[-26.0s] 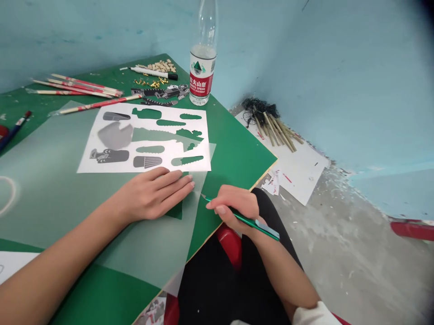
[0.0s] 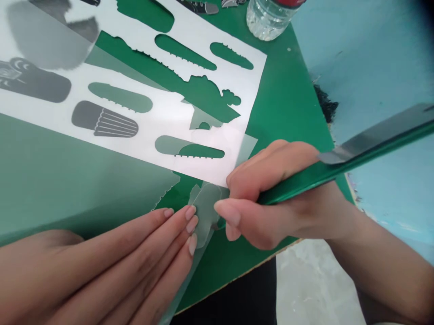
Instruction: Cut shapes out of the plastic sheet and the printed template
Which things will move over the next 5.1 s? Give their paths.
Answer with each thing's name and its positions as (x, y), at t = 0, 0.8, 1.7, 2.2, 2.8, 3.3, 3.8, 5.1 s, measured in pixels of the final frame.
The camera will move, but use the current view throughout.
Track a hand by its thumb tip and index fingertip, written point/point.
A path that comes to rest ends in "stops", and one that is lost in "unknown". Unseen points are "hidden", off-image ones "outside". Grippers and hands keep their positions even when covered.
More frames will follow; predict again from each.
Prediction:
green craft knife: (325, 170) hidden (241, 274) (227, 223) (227, 234) (240, 262) outside hidden

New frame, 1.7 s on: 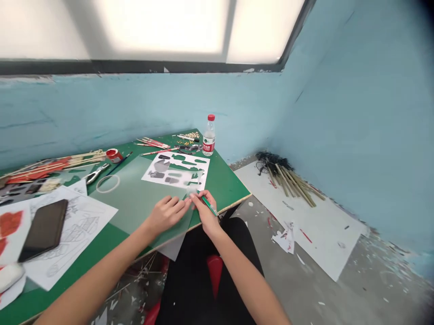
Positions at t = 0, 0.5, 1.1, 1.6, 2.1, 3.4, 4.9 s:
green craft knife: (207, 204) (206, 201) (206, 202) (208, 204) (207, 203) hidden (186, 184)
translucent plastic sheet: (144, 199) (144, 199) (144, 199) (144, 199) (143, 201) (147, 236) (155, 184)
right hand: (193, 193)/(193, 194) (194, 190)/(193, 186) (192, 191)/(191, 187) (193, 194)/(191, 194) (188, 194)/(196, 198) (188, 183)/(180, 193) (173, 180)/(176, 186)

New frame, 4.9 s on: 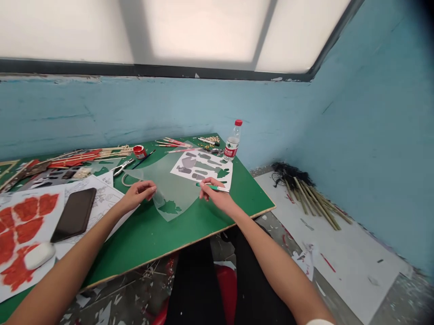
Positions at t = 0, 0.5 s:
green craft knife: (211, 187) (185, 187)
left hand: (157, 187)/(156, 190) (159, 196)/(157, 200)
right hand: (200, 181)/(200, 187) (172, 181)/(170, 188)

